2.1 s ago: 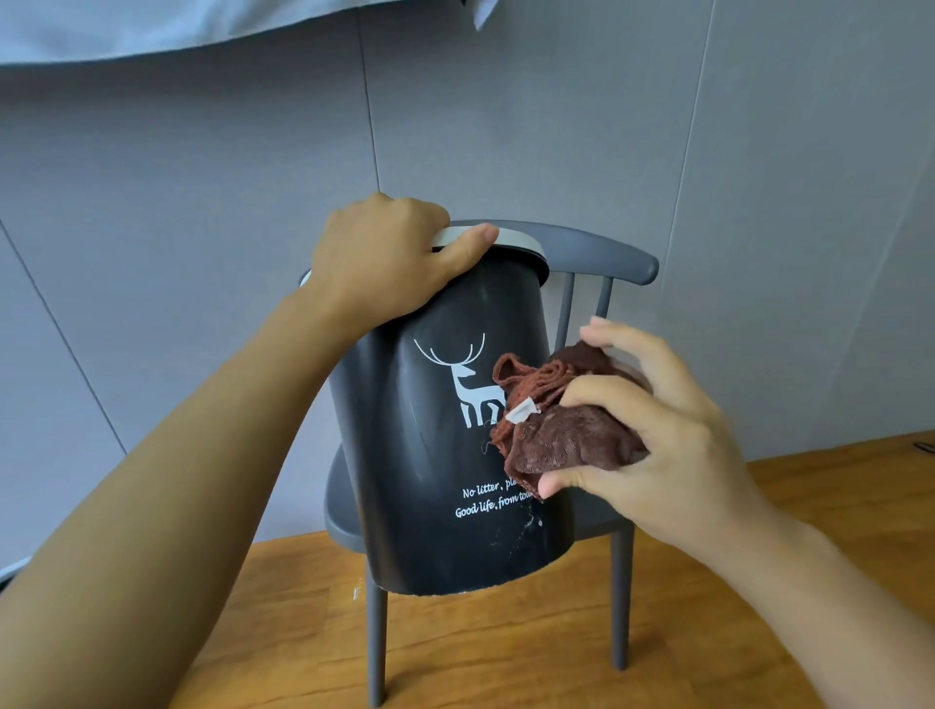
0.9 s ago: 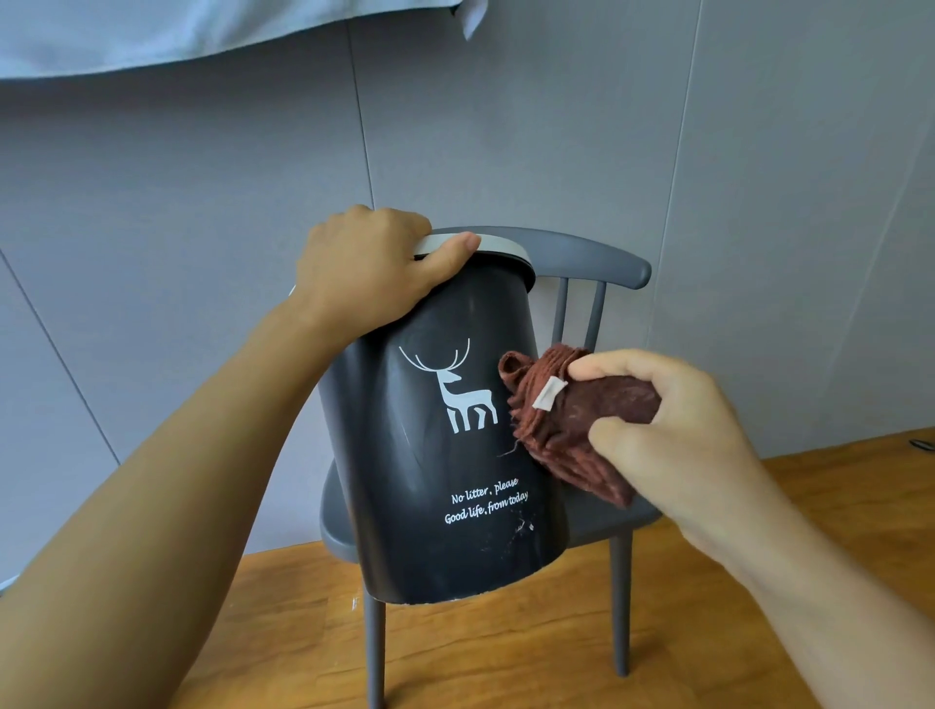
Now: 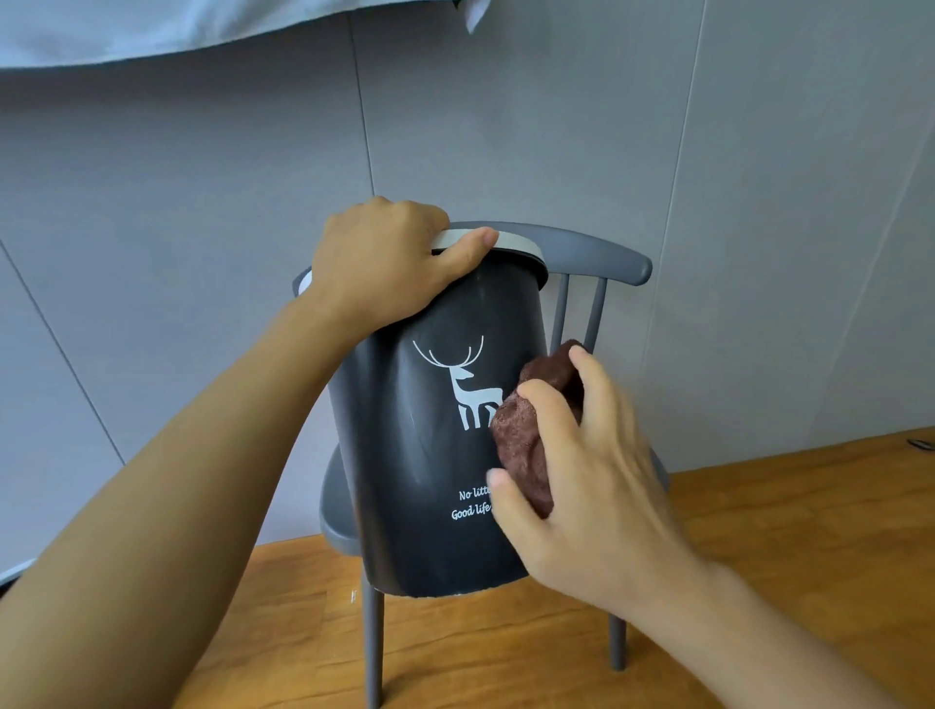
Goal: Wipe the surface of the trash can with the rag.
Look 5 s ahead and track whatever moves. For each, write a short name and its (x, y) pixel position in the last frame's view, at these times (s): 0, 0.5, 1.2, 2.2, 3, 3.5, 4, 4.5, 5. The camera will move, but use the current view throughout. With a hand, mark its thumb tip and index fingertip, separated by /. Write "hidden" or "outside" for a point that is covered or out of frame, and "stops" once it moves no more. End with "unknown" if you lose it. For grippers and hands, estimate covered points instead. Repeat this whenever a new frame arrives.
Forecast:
black trash can with deer logo: (446, 420) (454, 422) (455, 416) (442, 403) (430, 406) (420, 411) (434, 429) (427, 417) (435, 425)
reddish-brown rag: (533, 427) (537, 388) (527, 420) (525, 500) (558, 593) (558, 538) (604, 425) (542, 491) (582, 494)
left hand: (483, 227)/(403, 254) (505, 234)/(421, 255) (506, 232)/(420, 249) (480, 224)/(395, 243) (436, 225)/(359, 255) (409, 228)/(344, 265) (430, 239)/(357, 267) (420, 230)/(345, 261) (440, 234)/(363, 259)
right hand: (498, 474)/(522, 393) (508, 417)/(539, 349) (505, 443)/(519, 369) (505, 526)/(515, 459) (525, 614)/(532, 563) (530, 531)/(534, 493) (587, 383)/(587, 361) (528, 451)/(521, 443) (570, 452)/(553, 447)

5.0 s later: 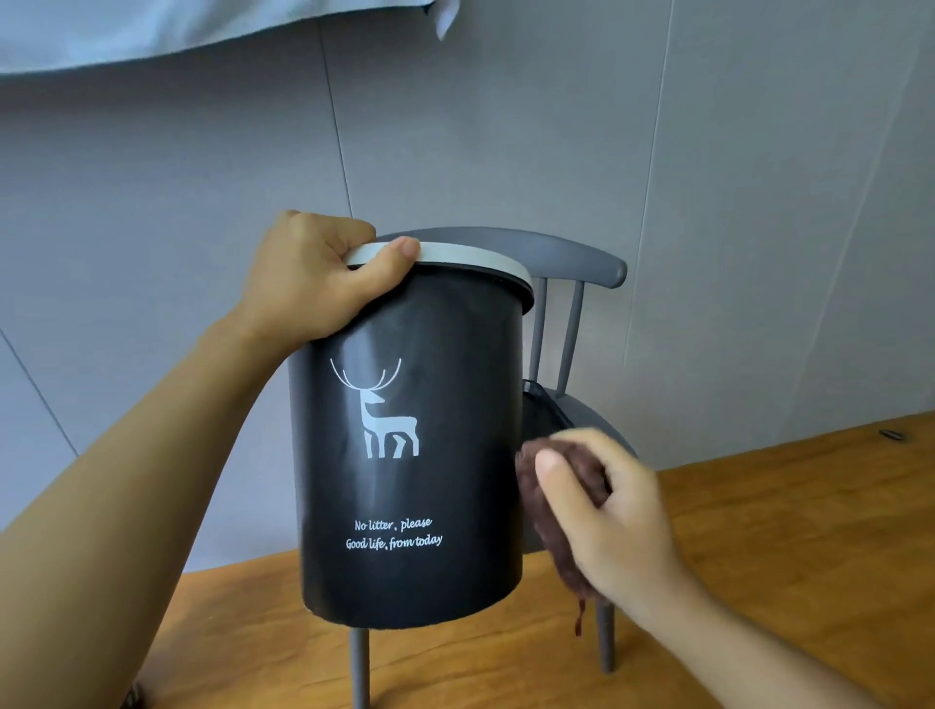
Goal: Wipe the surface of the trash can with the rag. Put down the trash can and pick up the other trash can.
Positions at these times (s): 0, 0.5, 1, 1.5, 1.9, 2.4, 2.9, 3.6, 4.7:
black trash can with deer logo: (409, 436) (423, 440) (412, 424) (410, 434) (406, 414) (344, 429) (91, 518) outside (198, 610)
reddish-brown rag: (558, 500) (511, 355) (426, 478) (403, 407) (438, 577) (451, 551) (221, 590) (205, 682) (203, 682)
left hand: (408, 241)/(330, 268) (454, 246)/(364, 270) (432, 227)/(358, 264) (453, 229)/(382, 265) (394, 228)/(327, 266) (311, 238)/(230, 278) (16, 322)/outside (153, 651)/(91, 678) (27, 684)/outside
right hand: (545, 458)/(528, 454) (511, 316)/(512, 300) (407, 504)/(419, 446) (391, 428)/(400, 371) (424, 629)/(427, 581) (422, 552)/(427, 516) (180, 591)/(192, 558) (170, 683)/(185, 624) (177, 676)/(204, 597)

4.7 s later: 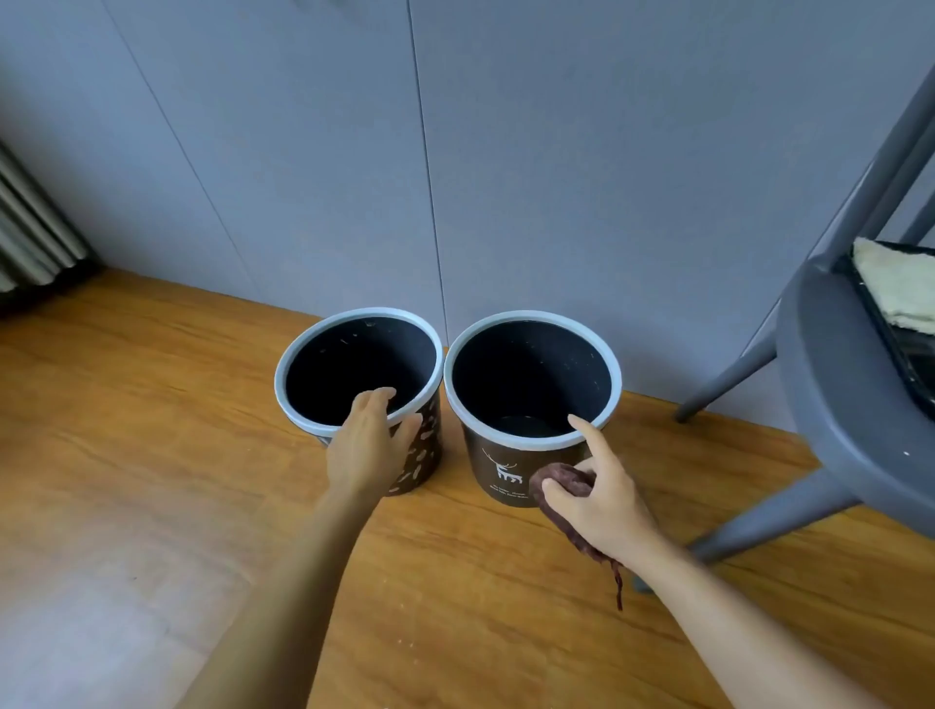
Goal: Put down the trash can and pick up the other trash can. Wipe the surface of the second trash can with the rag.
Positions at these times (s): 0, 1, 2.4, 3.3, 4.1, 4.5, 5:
reddish-brown rag: (567, 500) (693, 518) hidden hidden hidden hidden hidden
left hand: (416, 412)/(393, 391) (68, 229)/(85, 200) unknown
right hand: (546, 481)/(570, 411) (619, 485)/(662, 261) unknown

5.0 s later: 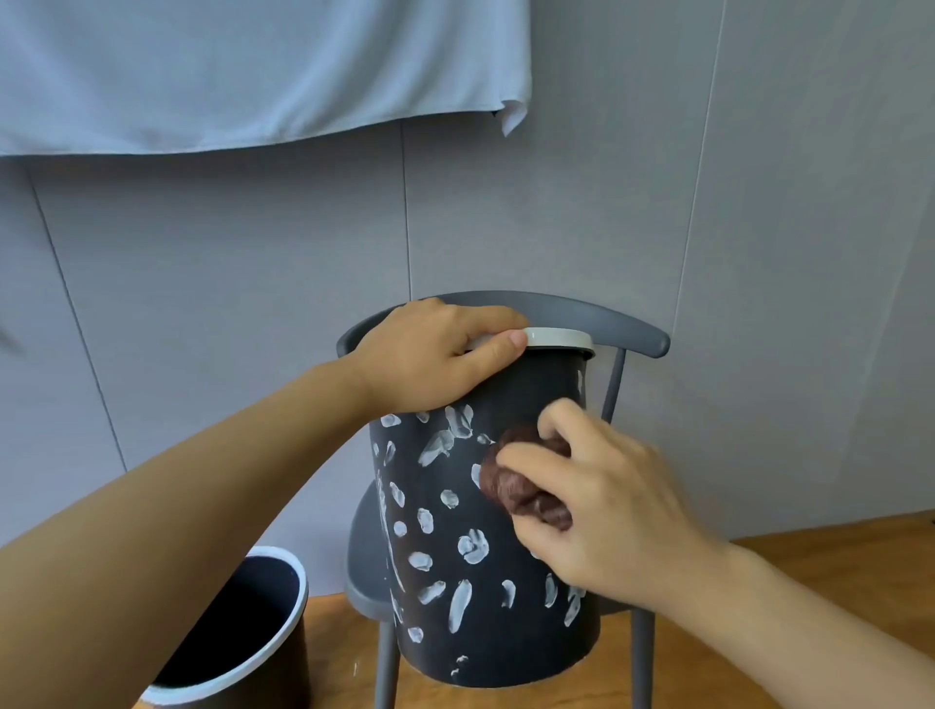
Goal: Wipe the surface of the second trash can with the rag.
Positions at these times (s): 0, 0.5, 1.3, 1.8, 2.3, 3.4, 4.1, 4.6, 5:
reddish-brown rag: (526, 478) (534, 495) (545, 520) (555, 504) (562, 436) (569, 436) (564, 463) (566, 480) (560, 549)
black trash can with white smears: (486, 509) (490, 510) (486, 495) (489, 490) (504, 502) (500, 491) (492, 480) stops
left hand: (518, 324)/(526, 326) (527, 327)/(534, 330) (525, 324)/(520, 327) (528, 321)/(521, 329) (550, 328)/(548, 332) (549, 322)/(544, 329) (533, 314)/(531, 325) (522, 313)/(516, 326) (521, 312)/(511, 328)
right hand: (513, 507)/(509, 464) (525, 529)/(516, 480) (535, 550)/(528, 500) (541, 526)/(539, 480) (540, 438)/(545, 401) (560, 438)/(567, 401) (548, 476)/(552, 432) (552, 493)/(551, 453) (546, 567)/(547, 528)

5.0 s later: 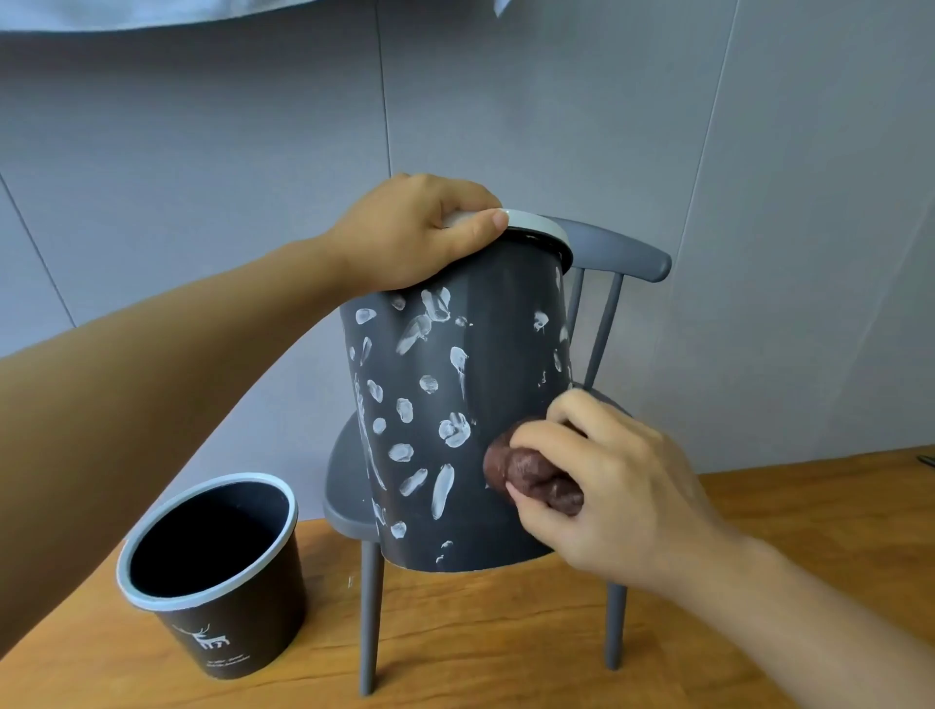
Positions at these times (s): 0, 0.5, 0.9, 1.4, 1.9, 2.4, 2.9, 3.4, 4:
reddish-brown rag: (532, 468) (510, 482) (531, 451) (527, 482) (528, 531) (520, 575) (542, 589) (570, 525) (566, 434)
left hand: (498, 210)/(489, 233) (503, 208)/(496, 231) (515, 210)/(511, 227) (513, 210)/(502, 232) (503, 210)/(491, 232) (510, 209)/(500, 231) stops
right hand: (515, 485)/(519, 447) (511, 516)/(498, 476) (518, 473)/(520, 428) (514, 505)/(519, 467) (523, 564)/(520, 530) (522, 633)/(523, 587) (527, 603)/(518, 578) (560, 559)/(545, 500) (558, 481)/(577, 408)

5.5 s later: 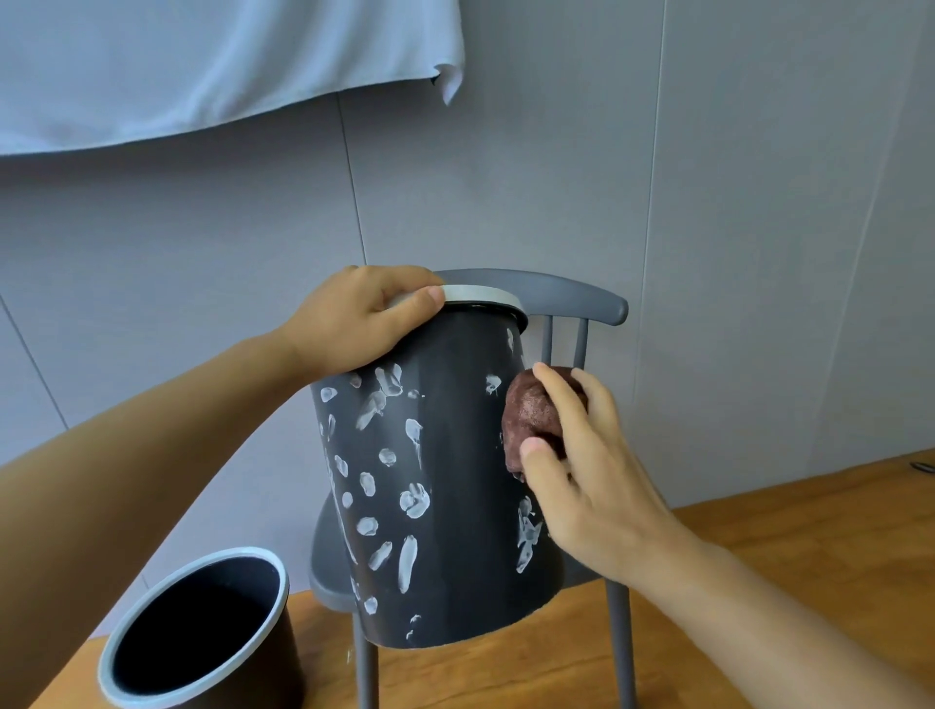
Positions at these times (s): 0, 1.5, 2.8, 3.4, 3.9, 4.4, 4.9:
reddish-brown rag: (538, 417) (507, 372) (485, 412) (484, 463) (486, 494) (502, 524) (508, 537)
black trash can with white smears: (435, 468) (438, 476) (429, 474) (426, 473) (419, 459) (421, 456) (424, 449)
left hand: (436, 287)/(448, 306) (465, 283)/(428, 312) (447, 285)/(415, 315) (465, 295)/(405, 314) (453, 289)/(387, 309) (457, 289)/(388, 308) (464, 288)/(393, 303)
right hand: (520, 441)/(531, 367) (507, 390)/(488, 354) (480, 431)/(471, 397) (465, 478)/(462, 453) (472, 504)/(473, 475) (487, 535)/(491, 514) (497, 544)/(497, 518)

